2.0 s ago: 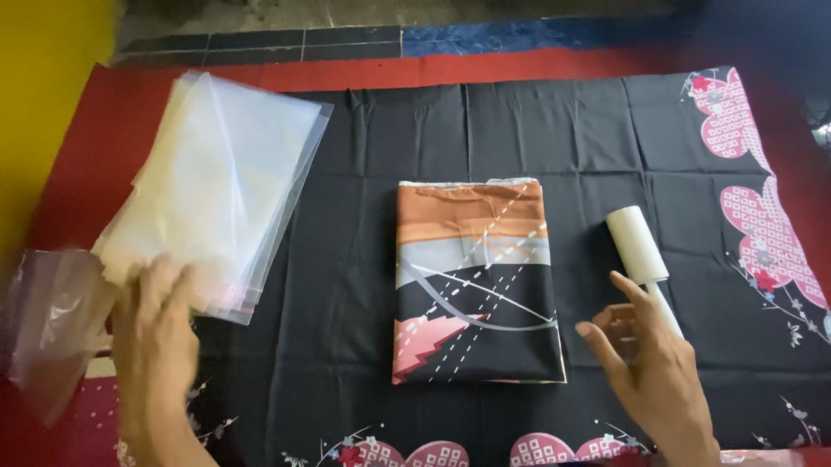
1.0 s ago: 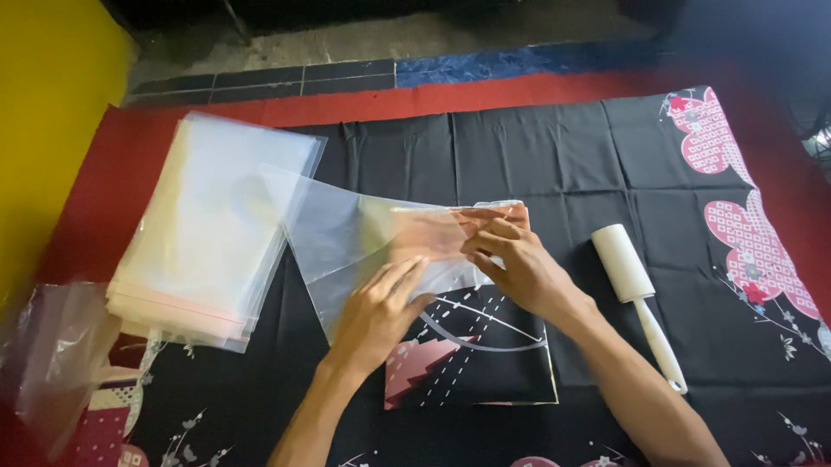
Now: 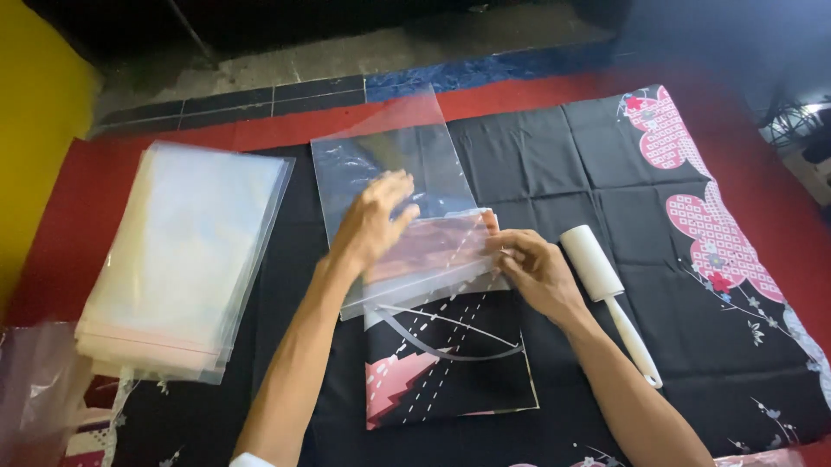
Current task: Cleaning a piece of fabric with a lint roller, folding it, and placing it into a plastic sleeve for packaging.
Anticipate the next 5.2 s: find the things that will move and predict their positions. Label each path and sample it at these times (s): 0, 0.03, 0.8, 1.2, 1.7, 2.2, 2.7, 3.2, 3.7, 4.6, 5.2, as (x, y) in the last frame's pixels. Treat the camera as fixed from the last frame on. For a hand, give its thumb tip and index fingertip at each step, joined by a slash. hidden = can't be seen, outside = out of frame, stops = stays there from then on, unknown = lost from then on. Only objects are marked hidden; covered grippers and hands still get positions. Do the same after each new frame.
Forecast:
clear plastic sleeve: (405, 201) (404, 201) (419, 204) (435, 199) (429, 183) (421, 149) (412, 168) (408, 170) (397, 172) (425, 169) (425, 168)
left hand: (417, 209)/(417, 186) (420, 225)/(420, 205) (429, 274)/(432, 277) (468, 262)/(461, 258) (431, 218)/(429, 219) (397, 162)/(401, 164) (394, 194)/(396, 188) (394, 212)/(397, 208) (371, 184)/(372, 181) (355, 217)/(364, 207) (364, 227)/(377, 205)
right hand: (503, 260)/(488, 243) (505, 257)/(491, 239) (526, 227)/(535, 214) (497, 249)/(530, 212) (504, 238)/(513, 232) (484, 258)/(506, 247) (482, 259)/(486, 264) (495, 254)/(486, 250) (506, 243)/(529, 204) (395, 223)/(380, 192) (381, 199)/(359, 167)

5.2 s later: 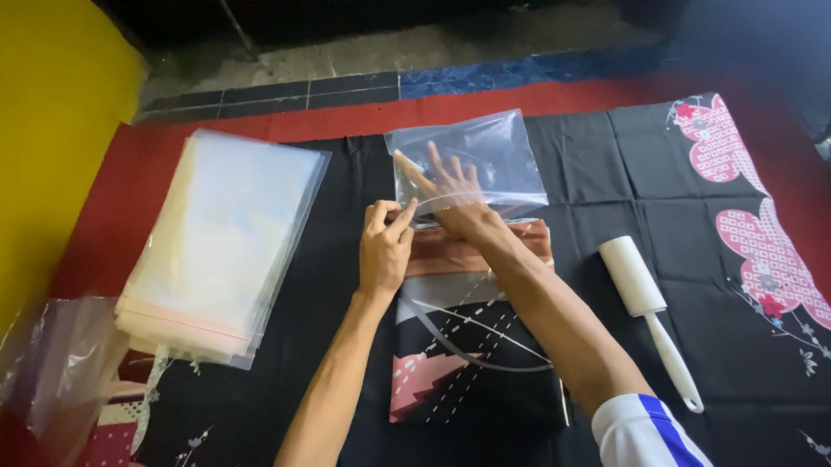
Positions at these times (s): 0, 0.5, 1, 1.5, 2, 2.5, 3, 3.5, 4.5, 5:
clear plastic sleeve: (467, 166) (471, 174) (472, 173) (465, 181) (465, 177) (478, 172) (472, 167) (469, 167) (473, 177) (463, 184)
left hand: (404, 222)/(418, 201) (407, 225)/(415, 215) (422, 210)/(427, 202) (380, 140)/(395, 160) (383, 118)/(380, 125) (435, 197)/(438, 191) (436, 180)/(431, 187) (423, 192)/(433, 188) (451, 226)/(452, 230) (498, 227)/(498, 216)
right hand: (421, 195)/(401, 162) (496, 227)/(476, 171) (452, 230)/(437, 199) (462, 209)/(455, 207) (516, 207)/(509, 189) (510, 199)/(508, 185) (556, 241)/(576, 232) (514, 266)/(525, 263) (534, 254)/(533, 254) (510, 249)/(515, 263)

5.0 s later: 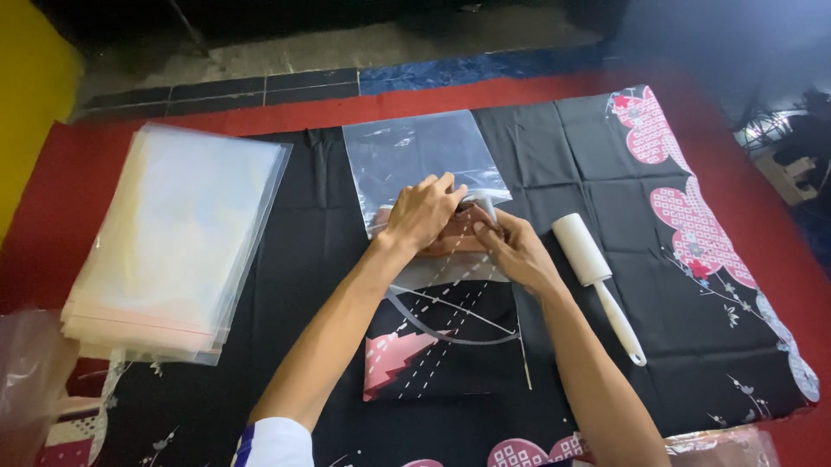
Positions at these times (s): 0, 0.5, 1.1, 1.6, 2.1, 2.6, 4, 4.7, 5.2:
clear plastic sleeve: (422, 166) (424, 168) (433, 169) (431, 167) (445, 171) (444, 175) (439, 189) (434, 182) (433, 178)
folded patterned fabric: (444, 293) (444, 293) (447, 292) (447, 292) (447, 292) (447, 292) (445, 293) (440, 251) (433, 205)
left hand: (457, 208)/(457, 198) (466, 199)/(457, 203) (468, 215)/(460, 219) (372, 214)/(363, 223) (369, 228)/(368, 219) (360, 235)/(357, 213) (385, 245)/(397, 238) (401, 247)/(411, 236) (396, 241)/(408, 239)
right hand: (468, 224)/(473, 237) (488, 218)/(499, 224) (497, 209)/(526, 203) (523, 206)/(517, 196) (525, 228)/(522, 215) (520, 239)/(518, 225) (401, 284)/(402, 248) (413, 278)/(408, 234) (415, 228)/(410, 220)

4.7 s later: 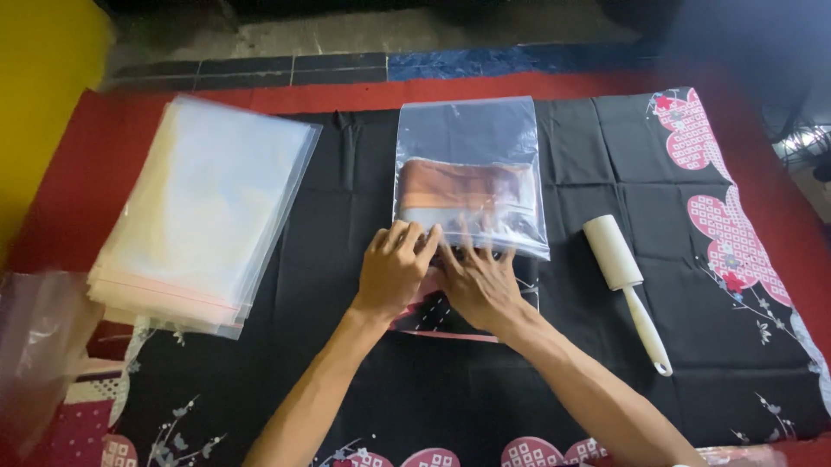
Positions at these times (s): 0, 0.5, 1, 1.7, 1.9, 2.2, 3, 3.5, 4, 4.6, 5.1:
clear plastic sleeve: (469, 175) (467, 171) (468, 167) (460, 204) (454, 223) (448, 225) (457, 246) (448, 248) (456, 247) stops
folded patterned fabric: (465, 246) (461, 199) (464, 168) (456, 198) (449, 215) (446, 217) (453, 235) stops
left hand: (429, 240)/(441, 229) (425, 233)/(437, 232) (431, 234)/(440, 230) (393, 301)/(406, 290) (423, 341)/(407, 308) (454, 306)/(434, 247) (423, 192)/(392, 151) (448, 304)/(431, 240) (437, 376)/(426, 339) (372, 350)/(383, 338) (386, 348)/(391, 334)
right hand: (436, 272)/(434, 227) (442, 221)/(438, 212) (441, 234)/(432, 218) (451, 308)/(452, 258) (470, 369)/(468, 306) (483, 295)/(481, 245) (462, 180)/(476, 149) (477, 296)/(468, 248) (545, 354)/(533, 327) (550, 346)/(543, 331) (541, 339)/(539, 323)

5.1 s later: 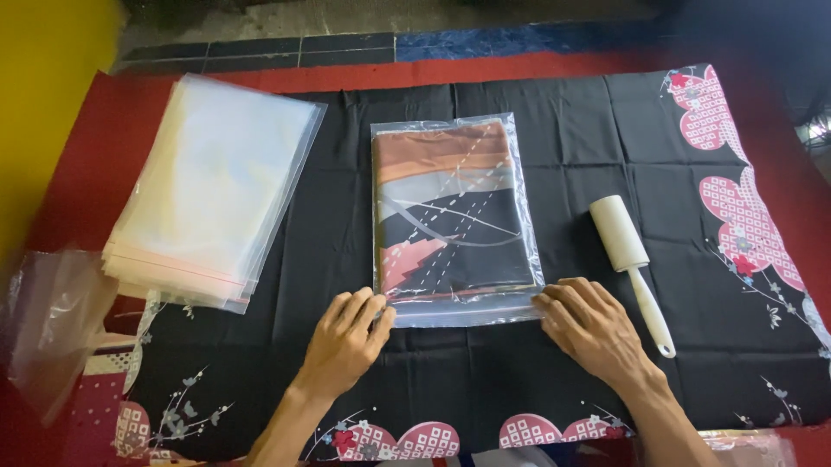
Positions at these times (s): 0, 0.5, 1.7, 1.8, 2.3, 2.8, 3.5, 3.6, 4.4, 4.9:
clear plastic sleeve: (454, 218) (452, 217) (453, 218) (453, 218) (454, 219) (454, 260) (452, 257) stops
folded patterned fabric: (451, 209) (449, 208) (449, 208) (449, 208) (450, 208) (450, 243) stops
left hand: (386, 322)/(390, 307) (401, 319)/(407, 304) (404, 270)/(376, 235) (376, 217)/(355, 205) (386, 199)/(382, 177) (376, 214)/(378, 210) (447, 245)/(439, 199) (446, 246)/(439, 198) (446, 245)/(440, 200) (371, 207)/(363, 149)
right hand: (539, 314)/(537, 298) (528, 307)/(529, 304) (515, 253)/(518, 227) (522, 197)/(536, 183) (514, 198)/(514, 175) (528, 203)/(522, 205) (454, 236)/(446, 205) (454, 237)/(446, 205) (454, 239)/(446, 205) (465, 238)/(469, 228)

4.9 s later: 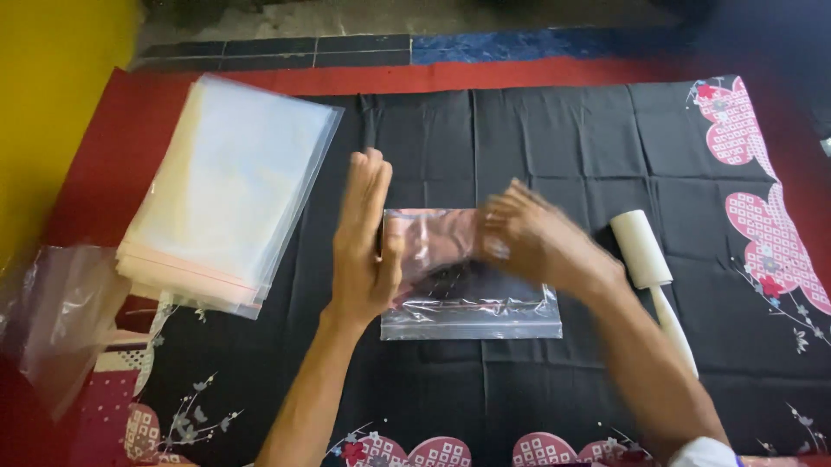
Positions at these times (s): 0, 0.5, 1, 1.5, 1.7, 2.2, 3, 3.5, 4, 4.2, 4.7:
clear plastic sleeve: (469, 270) (467, 229) (472, 204) (472, 193) (474, 195) (472, 198) stops
folded patterned fabric: (465, 257) (465, 219) (470, 195) (470, 188) (472, 188) (468, 191) stops
left hand: (395, 225)/(388, 165) (449, 245)/(432, 195) (448, 237)/(440, 188) (420, 290)/(425, 283) (425, 289)/(426, 285) (418, 284)/(418, 284) (431, 287)/(435, 283) (422, 279)/(431, 282) (430, 282)/(430, 283) (425, 284)/(424, 286) (399, 283)/(403, 284)
right hand: (486, 255)/(490, 244) (470, 235)/(463, 185) (477, 234)/(481, 197) (491, 276)/(492, 278) (450, 292)/(450, 290) (430, 277)/(435, 287) (451, 280)/(452, 285) (459, 280)/(456, 284) (478, 289)/(475, 289) (499, 291)/(497, 293) (546, 288)/(539, 289)

